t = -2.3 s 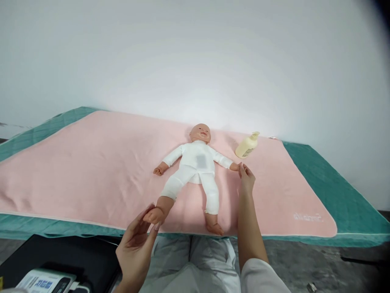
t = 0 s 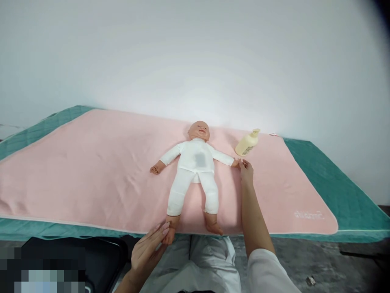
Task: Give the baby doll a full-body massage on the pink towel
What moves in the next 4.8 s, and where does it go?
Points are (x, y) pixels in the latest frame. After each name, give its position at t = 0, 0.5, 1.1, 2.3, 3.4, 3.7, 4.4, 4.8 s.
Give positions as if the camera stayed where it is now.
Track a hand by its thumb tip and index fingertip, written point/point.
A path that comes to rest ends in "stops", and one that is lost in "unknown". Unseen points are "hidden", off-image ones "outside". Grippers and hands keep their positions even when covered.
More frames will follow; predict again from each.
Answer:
left hand: (165, 236)/(169, 230) (157, 231)/(158, 224) (180, 189)/(180, 179) (178, 214)/(179, 203) (168, 229)/(174, 224) (171, 212)/(174, 202) (188, 183)/(187, 172) (185, 193)/(187, 183)
right hand: (240, 160)/(242, 160) (244, 160)/(248, 157) (215, 161)/(214, 152) (237, 157)/(239, 153) (241, 161)/(240, 161) (234, 157)/(236, 151) (202, 171)/(197, 162) (208, 171)/(205, 160)

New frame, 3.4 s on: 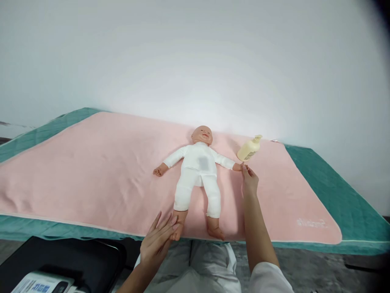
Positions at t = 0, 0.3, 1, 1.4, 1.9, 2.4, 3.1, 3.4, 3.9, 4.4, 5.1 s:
left hand: (171, 232)/(177, 226) (175, 214)/(179, 204) (192, 186)/(192, 175) (189, 195)/(191, 185) (182, 222)/(191, 217) (178, 239)/(187, 232) (168, 232)/(175, 223) (175, 222)/(183, 212) (188, 192)/(196, 182) (186, 190)/(187, 174) (165, 224)/(161, 201)
right hand: (243, 166)/(243, 165) (237, 161)/(239, 156) (205, 174)/(201, 165) (212, 174)/(208, 163) (244, 162)/(245, 158) (244, 170)/(244, 168) (244, 167)/(246, 167) (233, 168)/(236, 163) (211, 174)/(205, 167) (214, 171)/(209, 164) (242, 165)/(246, 162)

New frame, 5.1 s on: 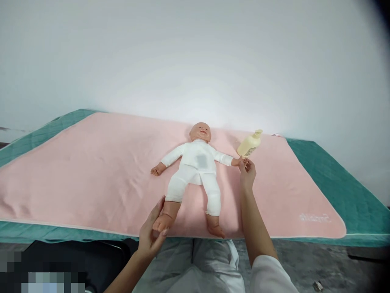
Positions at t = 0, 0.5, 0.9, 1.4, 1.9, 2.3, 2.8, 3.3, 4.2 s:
left hand: (164, 225)/(159, 202) (159, 232)/(156, 214) (165, 232)/(161, 216) (165, 229)/(158, 213) (184, 203)/(177, 188) (190, 189)/(183, 176) (185, 207)/(181, 191) (171, 231)/(167, 217) (168, 237)/(164, 222)
right hand: (242, 162)/(246, 158) (244, 164)/(250, 162) (244, 165)/(248, 163) (240, 162)/(248, 158) (213, 172)/(210, 167) (210, 175)/(205, 169) (224, 168)/(225, 158) (243, 162)/(245, 162) (242, 163)/(246, 163)

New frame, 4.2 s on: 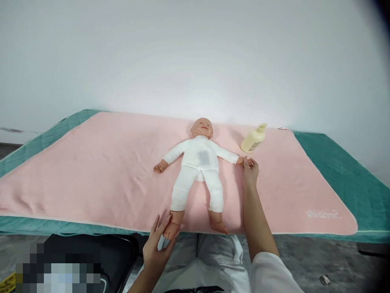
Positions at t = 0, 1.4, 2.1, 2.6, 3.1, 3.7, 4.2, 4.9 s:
left hand: (172, 232)/(167, 218) (193, 185)/(189, 173) (182, 216)/(180, 206) (173, 230)/(171, 221) (172, 230)/(170, 219) (194, 203)/(192, 188) (196, 189)/(193, 175) (189, 213)/(188, 203)
right hand: (245, 159)/(250, 159) (212, 174)/(207, 166) (241, 152)/(245, 148) (245, 156)/(246, 156) (245, 155)/(244, 157) (219, 169)/(218, 161) (214, 172)/(210, 165) (238, 159)/(242, 153)

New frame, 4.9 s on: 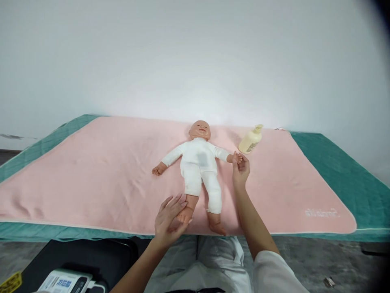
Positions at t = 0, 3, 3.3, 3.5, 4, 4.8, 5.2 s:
right hand: (235, 160)/(239, 154) (226, 225)/(229, 210) (219, 229)/(225, 213) (215, 229)/(224, 212) (217, 227)/(227, 212) (230, 188)/(239, 174) (219, 175)/(229, 164)

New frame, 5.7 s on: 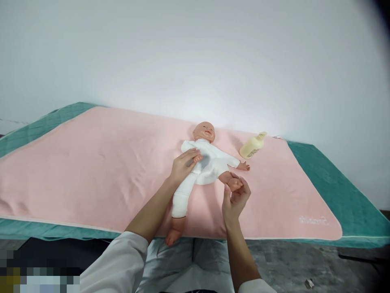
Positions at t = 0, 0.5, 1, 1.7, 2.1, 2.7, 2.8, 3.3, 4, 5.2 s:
left hand: (197, 159)/(200, 153) (171, 145)/(164, 139) (152, 147)/(153, 148) (176, 147)/(169, 141) (196, 161)/(196, 155) (196, 162)/(198, 157) (193, 159)/(192, 152) (156, 141)/(157, 141) (153, 145)/(156, 147) (195, 164)/(194, 148)
right hand: (226, 186)/(239, 178) (227, 223)/(238, 213) (219, 230)/(224, 219) (233, 224)/(251, 218) (225, 199)/(238, 192) (218, 193)/(229, 188) (219, 196)/(231, 191) (227, 214)/(239, 206) (220, 230)/(231, 219) (227, 188)/(237, 179)

